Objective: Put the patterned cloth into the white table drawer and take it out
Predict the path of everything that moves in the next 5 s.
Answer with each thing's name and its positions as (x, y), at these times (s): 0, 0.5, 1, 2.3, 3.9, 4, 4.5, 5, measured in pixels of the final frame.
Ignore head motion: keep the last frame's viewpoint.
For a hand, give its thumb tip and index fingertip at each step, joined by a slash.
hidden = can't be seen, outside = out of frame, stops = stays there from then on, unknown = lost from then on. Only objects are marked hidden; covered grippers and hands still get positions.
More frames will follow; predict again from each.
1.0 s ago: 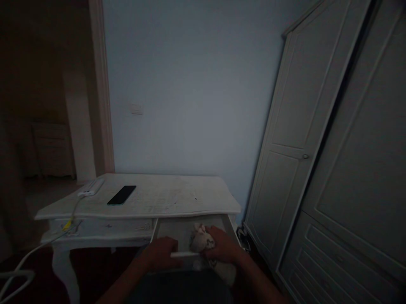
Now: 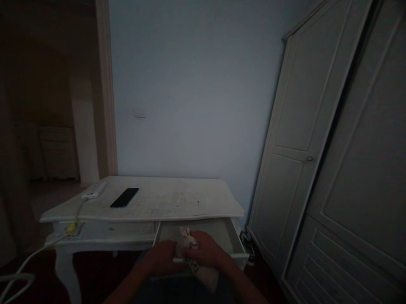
patterned beige cloth: (190, 249) (210, 244) (193, 245) (222, 242) (221, 240) (221, 240) (221, 241) (203, 243)
right hand: (183, 255)/(186, 242) (205, 251)/(206, 240) (186, 260)/(189, 241) (218, 251)/(216, 236) (218, 250)/(216, 233) (218, 250)/(216, 233) (217, 250)/(217, 232) (199, 255)/(202, 238)

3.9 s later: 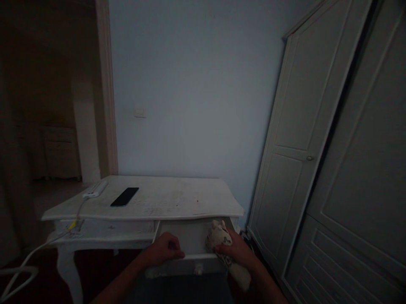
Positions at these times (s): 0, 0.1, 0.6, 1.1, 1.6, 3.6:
patterned beige cloth: (220, 240) (220, 240) (220, 241) (203, 243) (209, 243) (201, 250)
right hand: (217, 250)/(215, 233) (217, 250)/(215, 233) (216, 250)/(216, 232) (198, 255)/(201, 238) (209, 259)/(205, 241) (203, 271)/(198, 242)

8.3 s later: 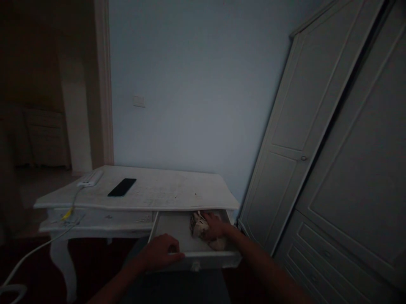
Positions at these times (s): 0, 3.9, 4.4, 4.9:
patterned beige cloth: (204, 229) (220, 242) (202, 231) (220, 228)
white table drawer: (192, 240) (192, 240) (191, 237) (194, 232)
left hand: (182, 255)/(176, 256) (179, 261)/(174, 256) (180, 255)/(174, 250) (187, 233)/(175, 243)
right hand: (204, 242)/(201, 214) (211, 247)/(213, 243) (203, 240)/(197, 223) (217, 238)/(219, 223)

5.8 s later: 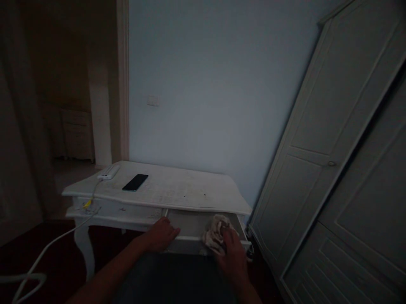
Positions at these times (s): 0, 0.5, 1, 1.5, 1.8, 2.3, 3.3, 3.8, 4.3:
patterned beige cloth: (216, 236) (164, 251) (182, 263) (220, 250) (211, 249) (201, 248) (253, 249) (261, 246) (268, 244)
right hand: (217, 248)/(218, 230) (159, 263)/(157, 259) (179, 270)/(179, 266) (222, 267)/(221, 250) (219, 260)/(212, 253) (204, 265)/(202, 249) (251, 234)/(247, 232) unknown

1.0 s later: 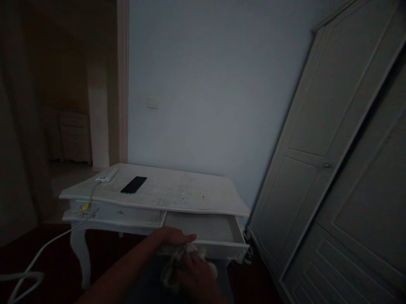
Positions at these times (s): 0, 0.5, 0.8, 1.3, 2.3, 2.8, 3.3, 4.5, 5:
patterned beige cloth: (181, 263) (218, 250) (209, 249) (200, 249) (251, 248) (258, 246) (266, 243) hidden (244, 234)
left hand: (197, 234)/(184, 242) (198, 236)/(190, 242) (197, 240)/(191, 241) (187, 250)/(186, 242) (185, 249)/(185, 241) (185, 249)/(186, 242) (185, 261)/(186, 253) (183, 267)/(184, 260) (182, 267)/(184, 260)
right hand: (177, 271)/(177, 266) (220, 267)/(219, 250) (217, 260)/(210, 253) (203, 265)/(200, 249) (249, 234)/(245, 232) unknown

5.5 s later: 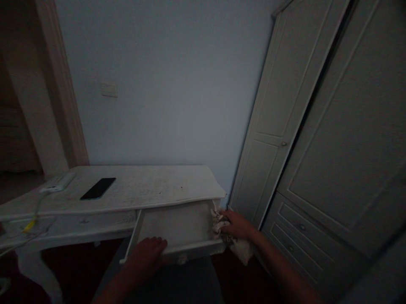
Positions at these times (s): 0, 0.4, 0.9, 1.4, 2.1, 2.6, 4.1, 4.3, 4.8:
patterned beige cloth: (225, 230) (203, 235) (133, 244) (147, 247) (144, 231) (148, 241) (152, 240) (151, 236) (176, 238)
left hand: (159, 261)/(166, 250) (144, 259)/(146, 233) (145, 272)/(128, 225) (152, 259)/(151, 225) (143, 257)/(138, 229) (129, 269)/(145, 234) (141, 249)/(155, 235) (148, 241)/(159, 233) (169, 255)/(184, 234)
right hand: (221, 228)/(216, 217) (204, 247)/(200, 232) (126, 265)/(134, 232) (137, 246)/(140, 227) (144, 261)/(135, 240) (162, 260)/(167, 249) (163, 265)/(167, 257) (177, 265)/(179, 253) (179, 249)/(179, 233)

